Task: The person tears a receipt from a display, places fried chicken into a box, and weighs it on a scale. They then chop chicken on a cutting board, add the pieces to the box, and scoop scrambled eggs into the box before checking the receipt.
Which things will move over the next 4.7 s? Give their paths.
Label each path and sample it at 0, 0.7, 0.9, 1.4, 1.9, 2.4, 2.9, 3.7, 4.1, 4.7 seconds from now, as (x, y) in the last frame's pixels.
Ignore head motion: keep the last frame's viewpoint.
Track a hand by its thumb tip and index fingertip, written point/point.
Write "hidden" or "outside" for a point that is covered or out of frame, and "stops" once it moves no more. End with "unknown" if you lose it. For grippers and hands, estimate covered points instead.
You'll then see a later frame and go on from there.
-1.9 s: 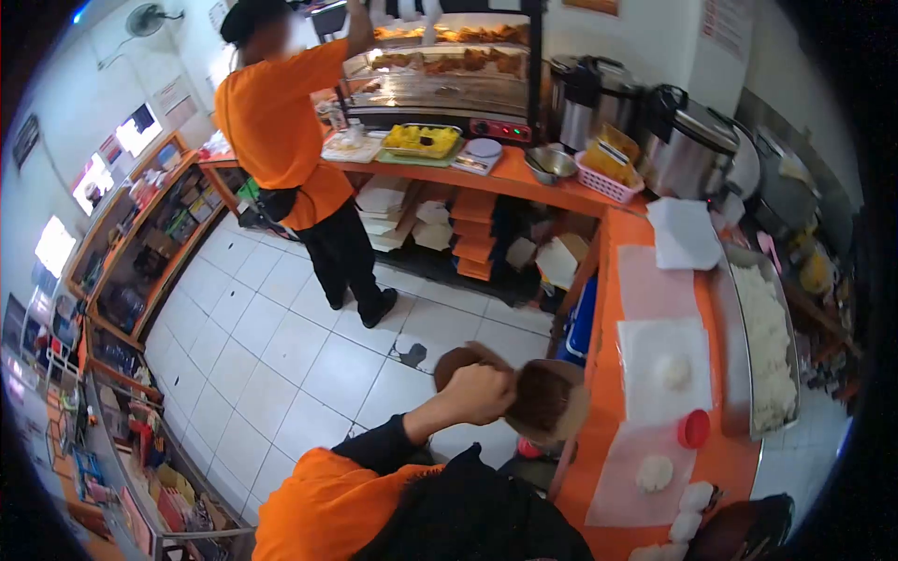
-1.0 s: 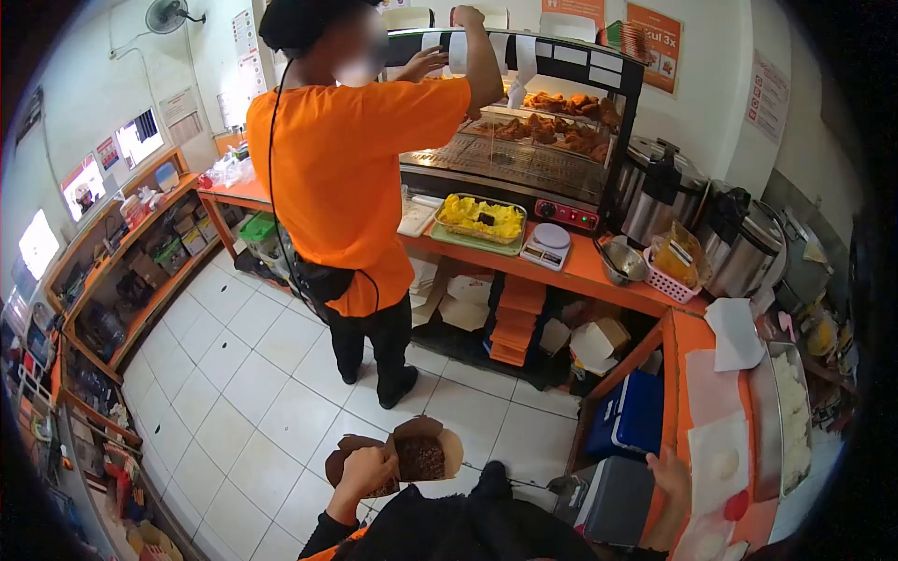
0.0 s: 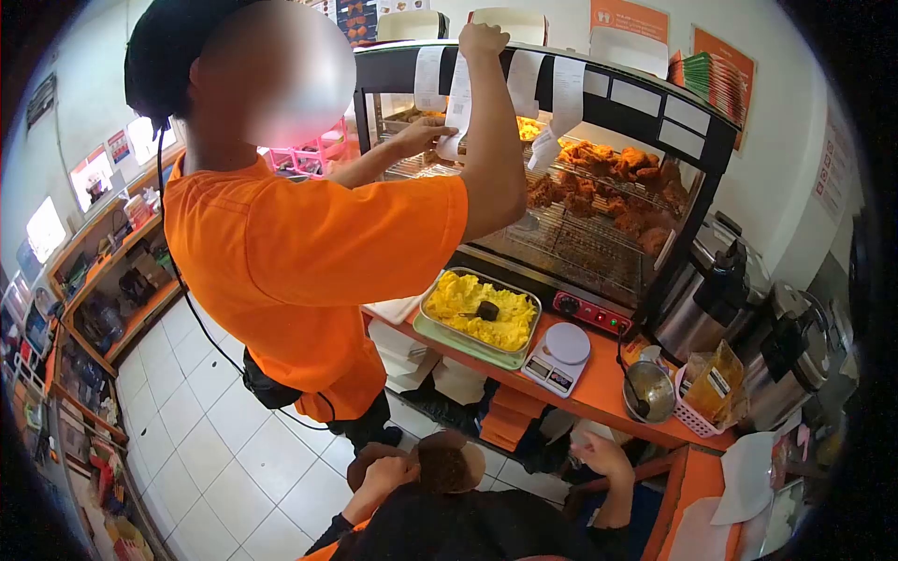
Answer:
brown paper box with red rice: (448, 464) (476, 450) (471, 452) (454, 448) (433, 439) (445, 450) (489, 460) (441, 462) (448, 468) (448, 467)
brown paper box with red rice: (372, 466) (403, 444) (399, 448) (385, 458) (376, 460) (380, 459) (420, 461) (376, 476) stops
left hand: (419, 466)/(400, 473) (448, 448)/(429, 452) (444, 452)/(426, 458) (426, 454)/(415, 464) (410, 450)/(401, 457) (420, 456)/(406, 462) (463, 463)/(444, 469) (412, 469)/(399, 479) (421, 475)/(405, 484) (424, 474)/(407, 480)
right hand: (572, 447)/(585, 432) (600, 456)/(612, 444) (596, 453)/(606, 442) (456, 353)/(457, 342) (381, 293)/(383, 285) (505, 332)/(499, 326) (613, 349)/(619, 344) (590, 332)/(593, 328) (586, 329)/(592, 318) (582, 333)/(592, 327)

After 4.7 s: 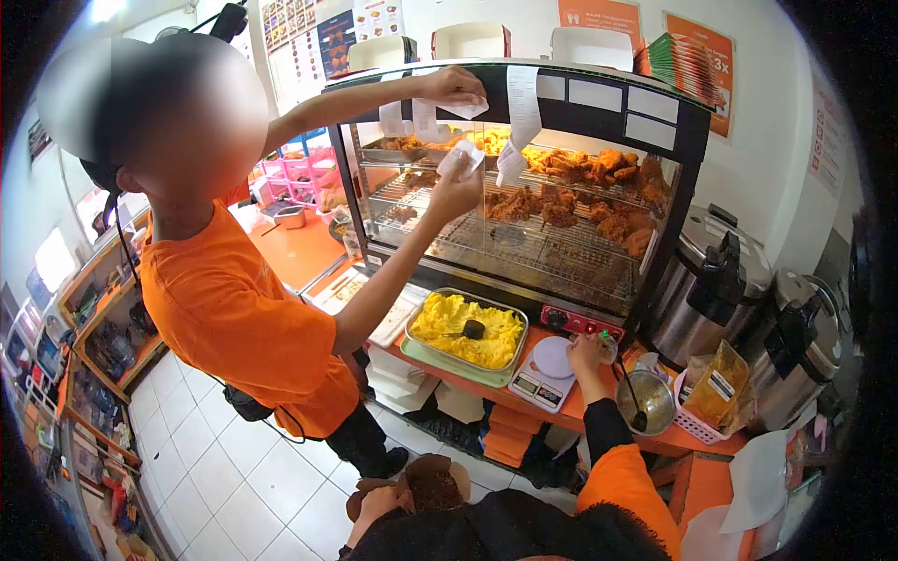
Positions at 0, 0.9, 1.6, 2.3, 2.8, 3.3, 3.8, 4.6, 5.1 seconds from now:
brown paper box with red rice: (435, 485) (441, 486) (453, 488) (454, 488) (453, 488) (452, 486) (445, 482) (326, 326) (305, 261)
brown paper box with red rice: (368, 498) (372, 499) (383, 496) (383, 495) (381, 495) (381, 492) (375, 490) (273, 316) (278, 248)
left hand: (410, 492)/(396, 498) (415, 494)/(400, 499) (426, 493)/(411, 496) (425, 495)/(412, 497) (424, 495)/(411, 498) (423, 492)/(410, 494) (417, 486)/(404, 491) (302, 320)/(299, 321) (295, 253)/(290, 256)
right hand: (572, 346)/(582, 339) (593, 333)/(590, 322) (613, 362)/(589, 340) (631, 380)/(605, 347) (640, 385)/(607, 354) (658, 396)/(617, 358) (641, 379)/(600, 348) (496, 289)/(469, 269) (389, 253)/(392, 246)

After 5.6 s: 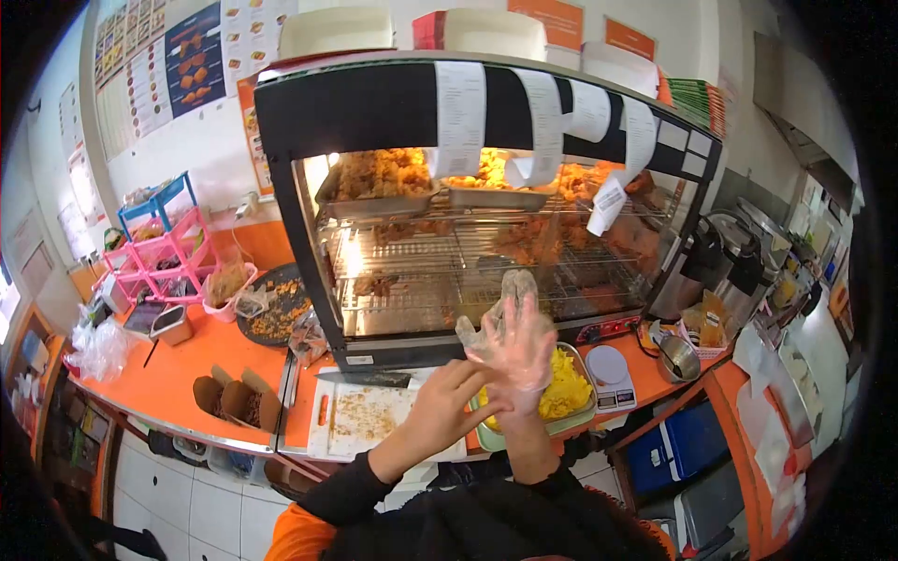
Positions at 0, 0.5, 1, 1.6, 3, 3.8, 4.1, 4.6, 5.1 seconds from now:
short white receipt: (588, 111) (588, 111) (588, 128) (390, 99) (410, 99) stops
sliding glass door: (414, 252) (414, 252) (414, 252) (414, 252) (408, 253) (510, 240) (562, 234) (578, 231) (578, 231)
left hand: (500, 404)/(500, 374) (558, 363)/(563, 358) (607, 119)/(571, 96) (409, 83)/(401, 56) (341, 257)/(309, 253) (476, 294)/(444, 265) (522, 294)/(502, 258) (465, 325)/(465, 307) (359, 395)/(357, 388)
right hand: (561, 339)/(530, 298) (640, 201)/(629, 174) (607, 148)/(630, 120) (580, 236)/(592, 189) (663, 151)/(665, 111) (395, 225)/(393, 198) (440, 196)/(443, 184) (467, 147)/(472, 137) (474, 147)/(480, 136)

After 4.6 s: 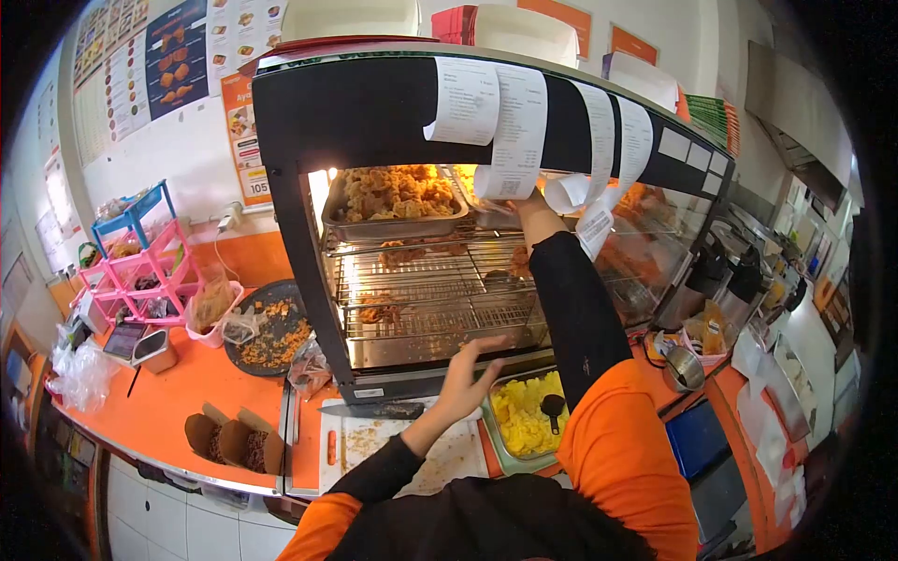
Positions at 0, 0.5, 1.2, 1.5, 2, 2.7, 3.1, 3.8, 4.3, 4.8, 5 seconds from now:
brown paper box with red rice: (251, 443) (251, 443) (251, 443) (251, 443) (251, 443) (256, 453) (258, 448) (624, 359) (633, 360) stops
handful of fried chicken bites: hidden hidden hidden hidden hidden (505, 205) (540, 348) (645, 430) (658, 424) (685, 344) (669, 330)
left hand: (501, 362)/(500, 341) (378, 437)/(375, 430) (326, 449)/(327, 445) (320, 443)/(322, 440) (275, 442)/(276, 439) (236, 463)/(244, 467) (239, 457)/(243, 459) (604, 353)/(604, 359) (622, 362)/(614, 360) (558, 381)/(557, 378) (557, 391)/(557, 391)
right hand: (495, 160)/(498, 149) (501, 160)/(505, 148) (514, 169)/(518, 153) (512, 175)/(517, 157) (521, 174)/(522, 152) (504, 200)/(508, 180) (536, 343)/(552, 340) (641, 425)/(640, 411) (653, 419)/(651, 404) (679, 346)/(678, 341) (662, 333)/(662, 326)

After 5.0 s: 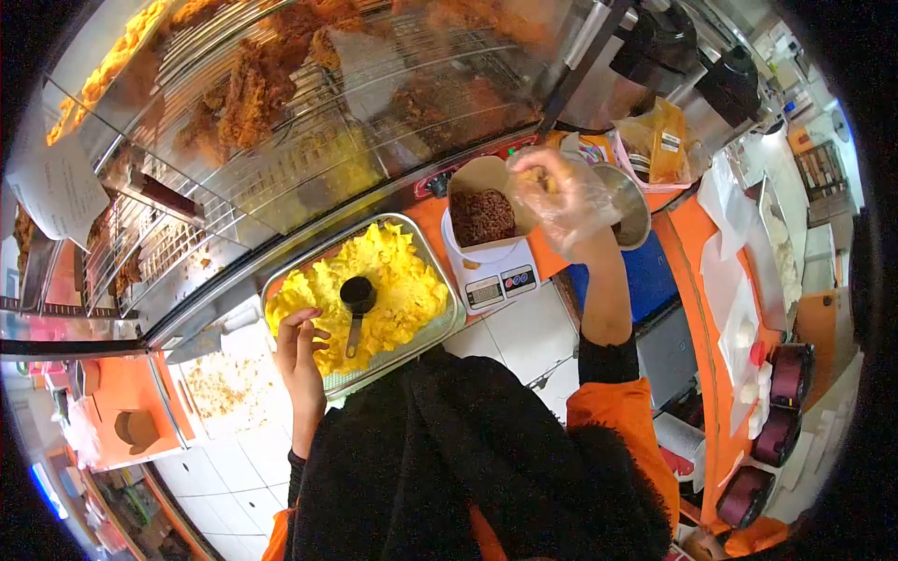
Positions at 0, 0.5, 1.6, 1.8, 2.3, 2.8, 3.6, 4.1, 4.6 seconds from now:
handful of fried chicken bites: (540, 180) (492, 188) (482, 221) stops
fried chicken bites: hidden hidden hidden hidden hidden hidden hidden (57, 166) (417, 190)
left hand: (304, 323)/(313, 314) (297, 327)/(305, 319) (184, 415)/(189, 408) (175, 428)/(178, 422) (165, 421)/(170, 416) (171, 421)/(174, 417) (172, 421)/(176, 416) (176, 413)/(178, 408) (189, 398)/(192, 392)
right hand: (523, 185)/(522, 168) (477, 199)/(482, 183) (46, 339)/(18, 325) (38, 207)/(38, 162) (65, 113)/(84, 63) (58, 121)/(70, 79) unknown

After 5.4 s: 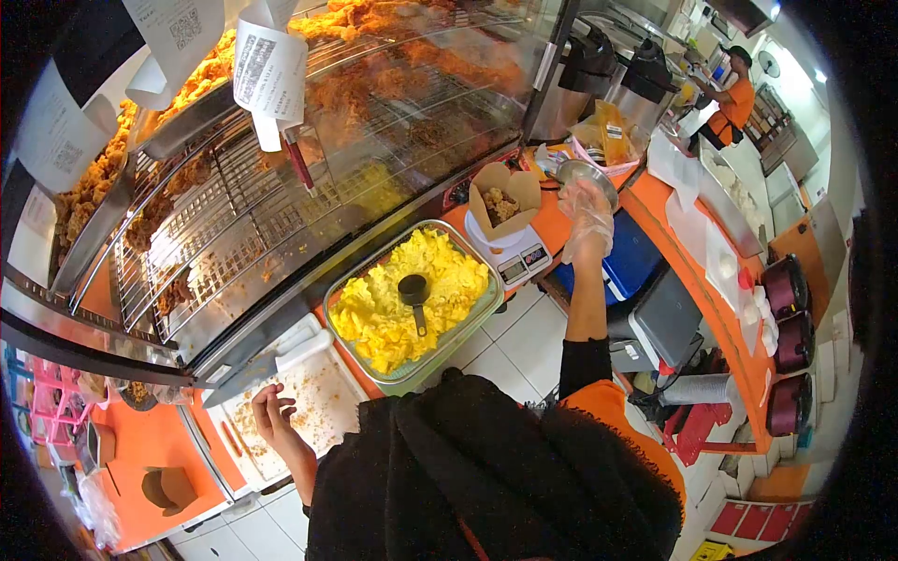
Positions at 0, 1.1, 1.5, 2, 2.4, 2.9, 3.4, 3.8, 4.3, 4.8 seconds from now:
small fried chicken piece: hidden hidden hidden (257, 268) (561, 169) (557, 281) (206, 214) hidden hidden hidden
left hand: (270, 395)/(274, 390) (244, 462)/(246, 456) (234, 464)/(236, 459) (240, 432)/(243, 427) (306, 345)/(313, 340) (496, 250)/(493, 239) (388, 316)/(387, 304) (302, 416)/(302, 405) (263, 436)/(265, 427) (297, 391)/(301, 385)
right hand: (577, 189)/(578, 182) (121, 128)/(122, 88) (121, 107)/(129, 56) (277, 270)/(260, 257) (557, 184)/(565, 168) (555, 274)/(559, 266) (263, 247)/(213, 198) (117, 128)/(132, 100) (123, 105)/(142, 80) (264, 283)/(228, 266)

